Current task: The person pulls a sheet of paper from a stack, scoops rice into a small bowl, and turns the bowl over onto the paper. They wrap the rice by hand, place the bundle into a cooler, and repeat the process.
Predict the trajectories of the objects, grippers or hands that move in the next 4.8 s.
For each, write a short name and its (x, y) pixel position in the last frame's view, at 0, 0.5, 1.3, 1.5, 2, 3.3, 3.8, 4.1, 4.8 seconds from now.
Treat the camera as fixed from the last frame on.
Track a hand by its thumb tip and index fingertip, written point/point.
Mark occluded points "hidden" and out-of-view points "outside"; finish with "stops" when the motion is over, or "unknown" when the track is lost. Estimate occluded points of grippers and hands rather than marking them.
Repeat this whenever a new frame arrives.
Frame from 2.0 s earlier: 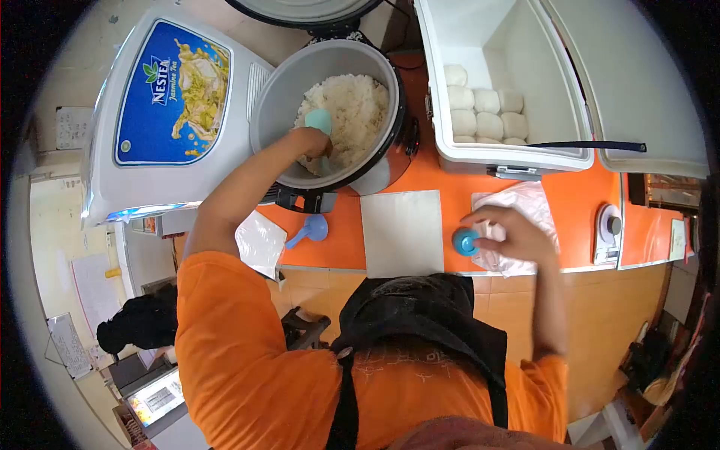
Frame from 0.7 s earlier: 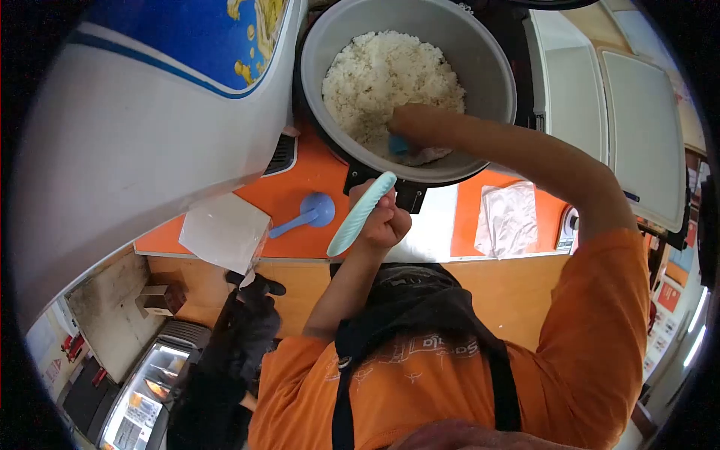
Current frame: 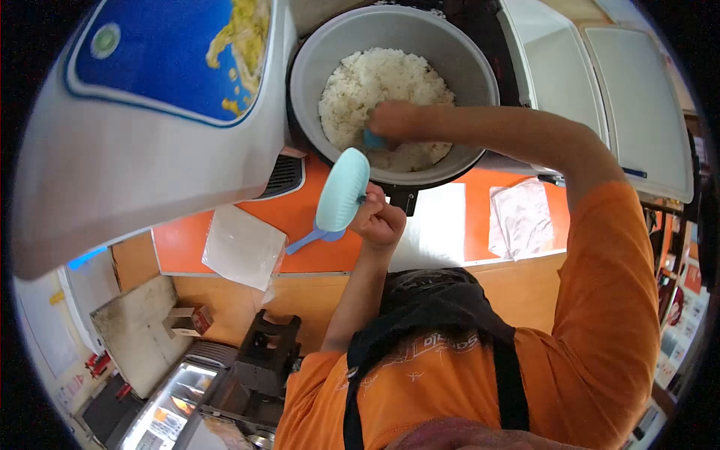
mint green rice paddle: (343, 193) (343, 191) (410, 71) (439, 76) (443, 74) hidden hidden hidden (394, 224)
small blue bowl: (376, 138) (402, 156) (424, 63) (432, 69) (428, 76) (456, 41) (573, 27) (564, 24) (554, 21)
rice cooker lid: outside outside outside outside outside outside outside outside (372, 91)
molded rice portion: hidden hidden (422, 61) (415, 47) (430, 75) (456, 38) (575, 25) (567, 21) (557, 18)
left hand: (375, 195)/(377, 196) (373, 196)/(374, 196) (400, 124)/(394, 92) (428, 131)/(430, 95) (432, 115)/(425, 90) unknown
right hand: (390, 144)/(385, 130) (404, 160)/(406, 143) (443, 23)/(395, 46) (440, 33)/(404, 53) (434, 39)/(405, 60) (470, 15)/(439, 28) (582, 24)/(567, 6) (573, 21)/(558, 3) (563, 18)/outside

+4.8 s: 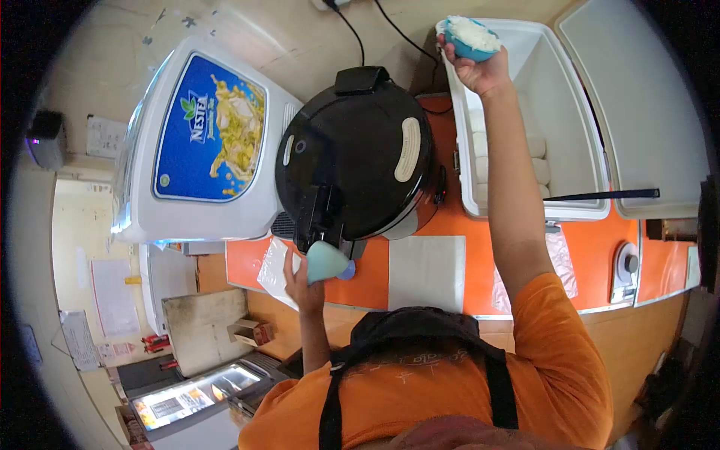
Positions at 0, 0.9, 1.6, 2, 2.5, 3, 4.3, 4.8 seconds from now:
mint green rice paddle: (324, 262) outside (287, 169) (293, 197) outside hidden (348, 276) (364, 269)
small blue bowl: (471, 39) (474, 37) (485, 50) (479, 38) (468, 40) (463, 41) (440, 266) (455, 278)
rice cooker lid: (354, 157) (354, 157) (354, 157) (349, 159) (310, 48) (334, 30) stops
molded rice portion: (472, 34) (474, 32) (478, 33) (480, 33) (468, 35) (463, 37) (441, 263) (456, 276)
left hand: (317, 264)/(302, 254) outside (306, 200)/(284, 178) (316, 232)/(288, 204) outside unknown
right hand: (482, 29)/(445, 23) (493, 29)/(457, 20) (490, 29)/(469, 21) (495, 31)/(460, 21) (492, 31)/(458, 25) (488, 28)/(453, 23) (446, 247)/(412, 263) (470, 280)/(448, 271)

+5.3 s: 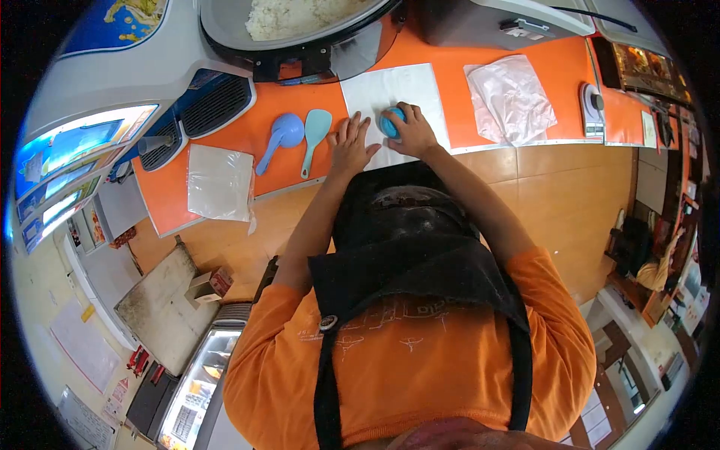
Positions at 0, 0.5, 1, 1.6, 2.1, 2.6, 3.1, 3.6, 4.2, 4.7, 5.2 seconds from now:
small blue bowl: (391, 121) (425, 102) (460, 102) stops
molded rice portion: (414, 110) (393, 118) stops
left hand: (381, 146)/(368, 119) (379, 147)/(368, 120) (378, 146)/(368, 118) (379, 148)/(370, 120) (376, 149)/(373, 119) (378, 158)/(371, 135) (391, 154)/(389, 140) (391, 155)/(390, 142) (397, 144)/(395, 143) (407, 137)/(402, 132) (422, 136)/(419, 132)
right hand: (389, 138)/(385, 112) (423, 119)/(423, 87) (444, 128)/(443, 115) unknown

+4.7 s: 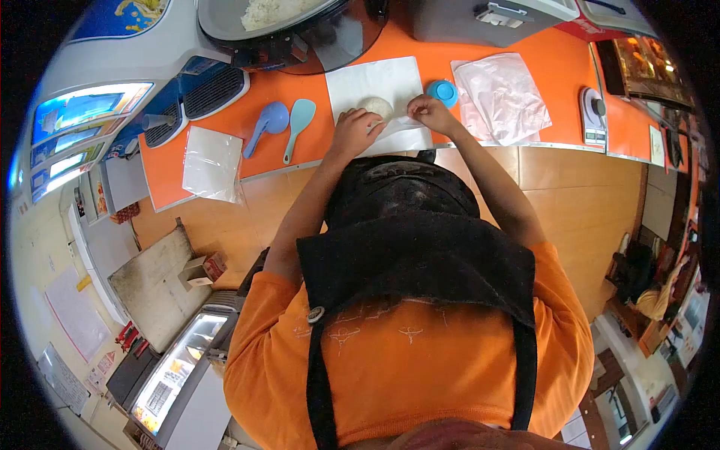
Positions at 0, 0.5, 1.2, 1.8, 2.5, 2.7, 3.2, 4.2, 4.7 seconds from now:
left hand: (381, 126)/(377, 121) (397, 125)/(394, 122) (363, 133)/(360, 129) (363, 145)/(366, 145) (362, 124)/(356, 125) (363, 124)/(356, 127) (356, 126)/(349, 131) (344, 99)/(341, 94) (352, 85)/(344, 79)
right hand: (413, 117)/(410, 115) (413, 117)/(413, 115) (417, 114)/(419, 106) (411, 150)/(404, 128) (416, 126)/(424, 117) (423, 117)/(429, 124) (438, 120)/(441, 116) (393, 148)/(379, 130) (389, 150)/(377, 130)

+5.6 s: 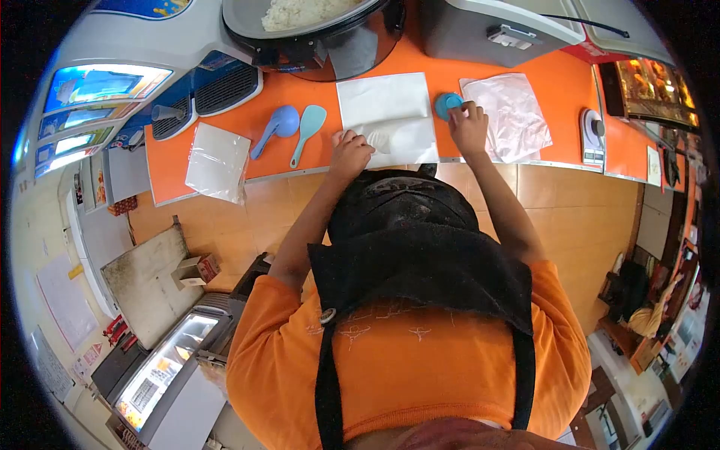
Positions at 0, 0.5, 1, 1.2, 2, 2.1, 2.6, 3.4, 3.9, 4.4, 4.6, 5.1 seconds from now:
white wrapping paper sheet: (387, 137) (385, 144) (384, 142) (385, 136) (379, 131) (381, 132) (381, 133) (371, 118) (368, 106) (442, 77) (480, 29) outside
left hand: (369, 153)/(371, 153) (345, 142)/(344, 139) (374, 150)/(368, 144) (375, 153)/(370, 145) (369, 133)/(359, 129) (368, 140)/(359, 133) (368, 142)/(363, 142) (356, 125)/(353, 115) (355, 110)/(353, 101) (416, 86)/(390, 53) (440, 54)/(389, 8) (372, 111)/(363, 101)
right hand: (448, 119)/(447, 113) (398, 157)/(386, 142) (398, 158)/(390, 143) (406, 149)/(406, 138) (397, 130)/(398, 116) (396, 133)/(400, 126) (402, 134)/(400, 127) (385, 107)/(379, 105) (387, 93)/(381, 89) (461, 86)/(405, 62) (494, 53)/(452, 21) outside

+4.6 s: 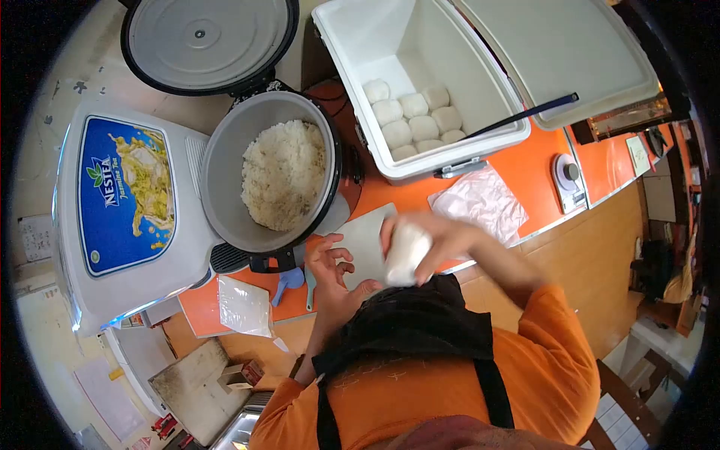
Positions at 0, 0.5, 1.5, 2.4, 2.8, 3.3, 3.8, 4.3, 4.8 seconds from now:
mint green rice paddle: (309, 288) (309, 288) (310, 286) (248, 287) (254, 296) (271, 288) (250, 284) (215, 193) (241, 183)
small blue bowl: (424, 229) (424, 229) (423, 230) (312, 146) (302, 150) (319, 197) (323, 197) (275, 138) (272, 152)
white wrapping paper sheet: (406, 252) (404, 85) hidden hidden hidden hidden hidden hidden hidden
left hand: (380, 283)/(333, 242) (353, 291)/(345, 279) (312, 304)/(304, 300) (250, 278)/(242, 272) (239, 276)/(257, 275) (257, 270)/(267, 270) (240, 273)/(249, 268) (220, 228)/(214, 210) (247, 218)/(243, 198)
right hand: (417, 286)/(384, 246) (404, 93)/(396, 72) (426, 236)/(411, 224) (258, 198)/(248, 148) (291, 162)/(274, 148) (299, 210)/(289, 198) (284, 212)/(281, 210) (237, 125)/(227, 150) (244, 127)/(238, 163)

